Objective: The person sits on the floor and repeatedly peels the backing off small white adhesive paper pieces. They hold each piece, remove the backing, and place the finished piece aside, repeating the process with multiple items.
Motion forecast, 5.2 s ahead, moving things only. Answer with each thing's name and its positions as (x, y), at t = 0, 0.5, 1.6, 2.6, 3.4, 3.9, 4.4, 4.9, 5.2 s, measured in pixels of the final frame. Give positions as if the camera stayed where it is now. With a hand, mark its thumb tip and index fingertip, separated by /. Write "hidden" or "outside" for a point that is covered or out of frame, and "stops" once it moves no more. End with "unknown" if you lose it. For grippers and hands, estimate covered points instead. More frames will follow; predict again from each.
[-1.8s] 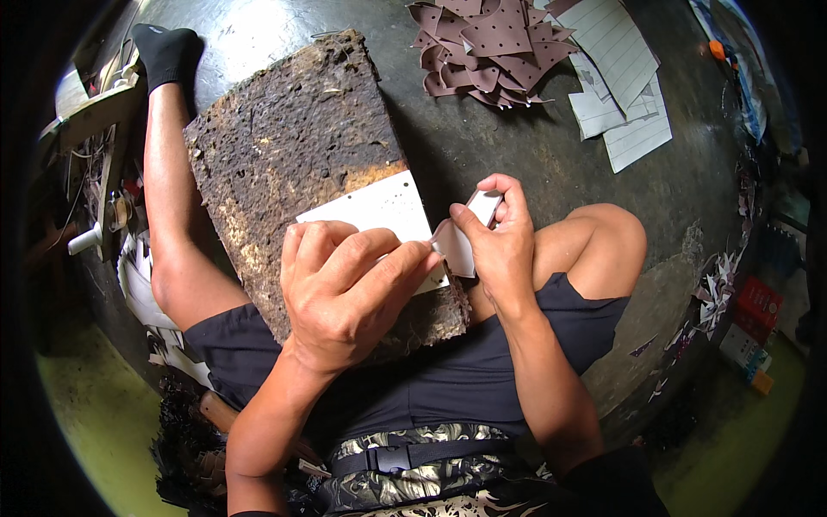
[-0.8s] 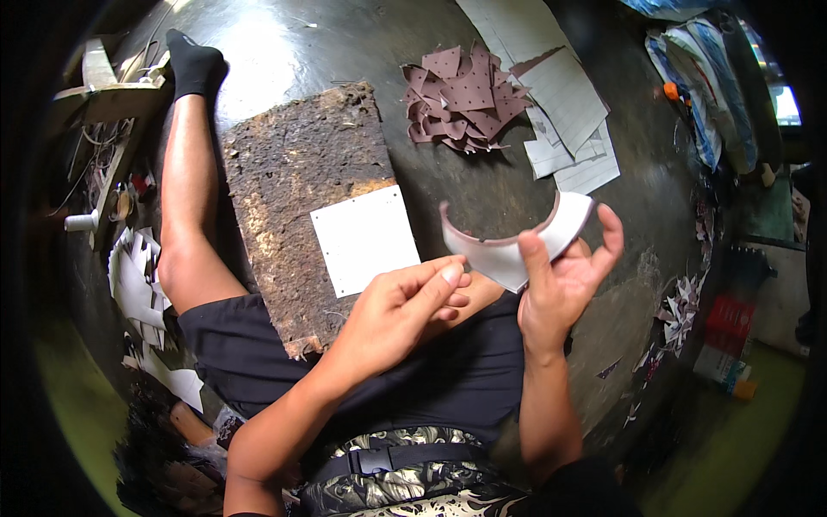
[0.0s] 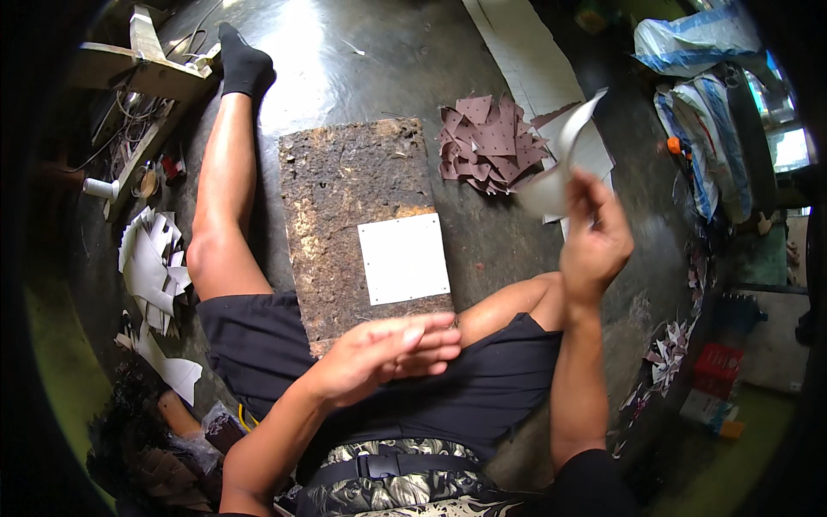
curved white and dotted mauve piece: hidden hidden (130, 348) (382, 288) (393, 288) (399, 305) (402, 316) (416, 316) (421, 317)
left hand: (419, 328)/(442, 315) (180, 328)/(196, 309) (123, 329)/(121, 315) (425, 278)/(429, 257) (427, 284)/(434, 266) (427, 282)/(429, 265) (422, 288)/(426, 273) stops
right hand: (578, 192)/(577, 168) (471, 201)/(473, 175) (508, 266)/(505, 245) (443, 268)/(439, 256) (442, 250)/(438, 260) (440, 245)/(435, 262) (443, 242)/(437, 259) (445, 238)/(441, 252) (446, 240)/(442, 253)

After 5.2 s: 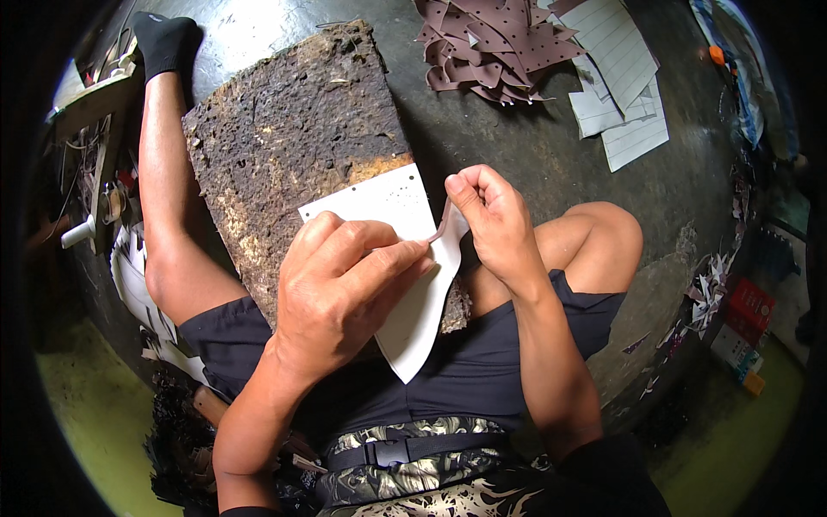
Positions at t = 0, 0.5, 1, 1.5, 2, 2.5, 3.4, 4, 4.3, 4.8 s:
curved white and dotted mauve piece: (421, 297) (441, 287) (455, 273) (525, 210) (396, 301) (366, 303) (378, 299) (380, 296) (379, 291) (382, 288)
left hand: (414, 266)/(415, 246) (413, 266)/(414, 246) (420, 263)/(420, 242) (431, 298)/(442, 270) (339, 321)/(319, 285) (419, 262)/(417, 203) (416, 259)/(421, 225) (420, 255)/(419, 226) stops
right hand: (448, 179)/(447, 194) (452, 173)/(456, 188) (483, 161)/(477, 175) (497, 229)/(574, 145) (441, 271)/(432, 219) (423, 230)/(425, 208) (439, 197)/(429, 210) (436, 198)/(429, 209) (440, 193)/(426, 206) (434, 198)/(424, 211)

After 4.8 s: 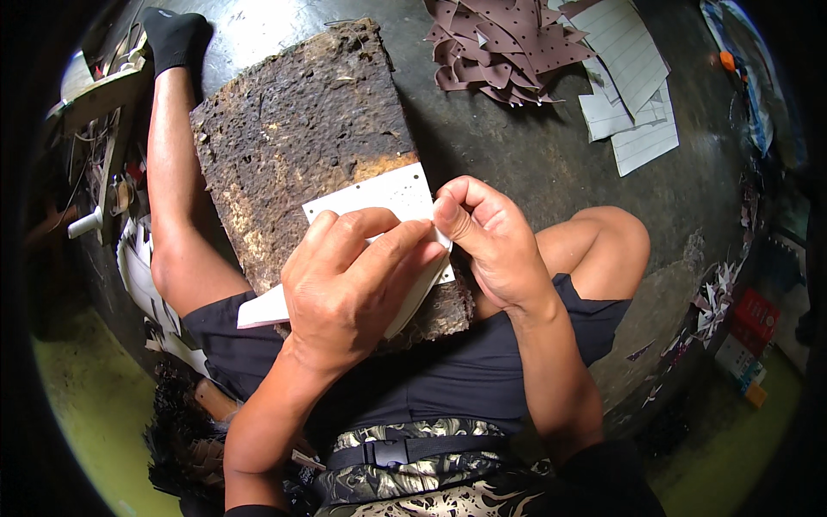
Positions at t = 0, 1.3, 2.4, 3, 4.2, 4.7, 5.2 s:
curved white and dotted mauve piece: (385, 287) (428, 279) (439, 270) (450, 255) (467, 221) stops
left hand: (428, 251)/(421, 227) (417, 261)/(418, 234) (403, 263)/(410, 244) (414, 263)/(421, 243) (410, 270)/(420, 247) (406, 271)/(423, 245) (408, 271)/(420, 240)
right hand: (439, 198)/(430, 210) (442, 184)/(443, 196) (439, 173)/(448, 189) (453, 152)/(465, 168) (449, 201)/(495, 141) (447, 199)/(483, 141) (450, 198)/(479, 146)

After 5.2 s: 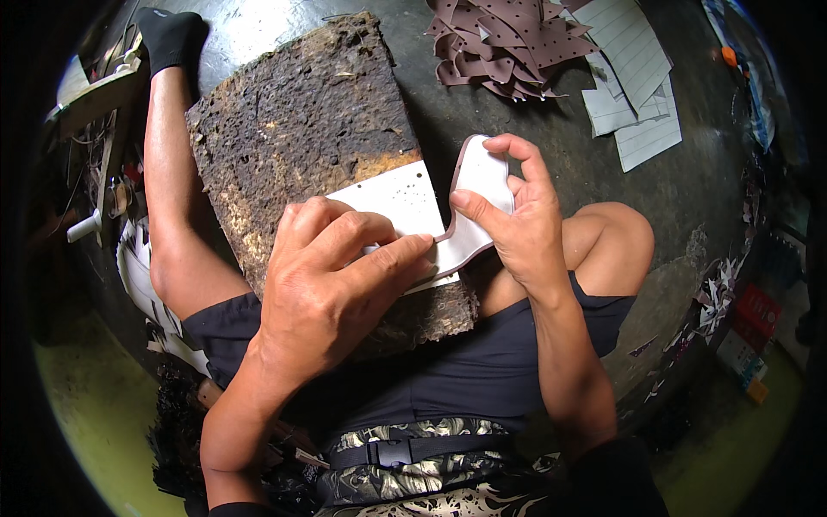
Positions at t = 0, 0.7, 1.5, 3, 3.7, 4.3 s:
wide white angular piece: hidden hidden hidden hidden (154, 264) (219, 337)
left hand: (412, 271)/(424, 240) (413, 267)/(418, 240) (435, 251)/(434, 229) unknown
right hand: (453, 195)/(482, 142) (459, 194)/(485, 150) (477, 188)/(503, 150) (537, 198)/(514, 168) (540, 205)/(531, 188) (377, 348)/(373, 281)

